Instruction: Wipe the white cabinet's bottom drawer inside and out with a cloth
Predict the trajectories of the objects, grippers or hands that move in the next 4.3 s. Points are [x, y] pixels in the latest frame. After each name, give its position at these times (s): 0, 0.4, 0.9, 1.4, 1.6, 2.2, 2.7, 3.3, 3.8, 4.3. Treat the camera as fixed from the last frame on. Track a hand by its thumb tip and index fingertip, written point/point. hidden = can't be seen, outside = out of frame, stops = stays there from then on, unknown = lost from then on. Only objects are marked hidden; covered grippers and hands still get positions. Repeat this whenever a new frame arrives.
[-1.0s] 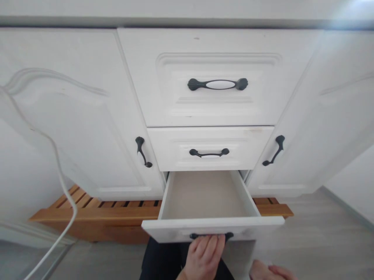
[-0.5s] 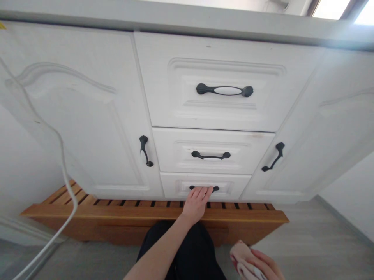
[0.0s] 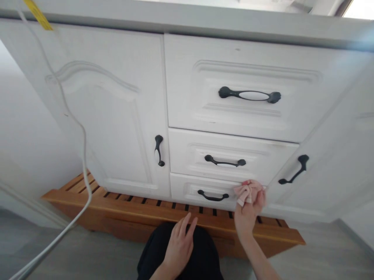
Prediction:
pink cloth: [248, 192] [188, 183] [179, 190] [224, 193] [243, 197] [209, 220] [175, 187] [194, 205] [231, 212] [253, 242]
left hand: [187, 234]/[197, 218] [183, 251]/[185, 235] [182, 251]/[184, 235] [182, 251]/[183, 235] [183, 250]/[184, 235] [183, 251]/[184, 236] [182, 250]/[183, 235] [182, 250]/[183, 235] [182, 251]/[183, 236] [185, 254]/[186, 238]
right hand: [241, 196]/[246, 185] [183, 190]/[178, 177] [178, 193]/[169, 186] [229, 197]/[213, 189] [248, 201]/[231, 194] [217, 217]/[208, 209] [176, 192]/[163, 187] [198, 207]/[184, 204] [236, 214]/[220, 208] [256, 248]/[253, 235]

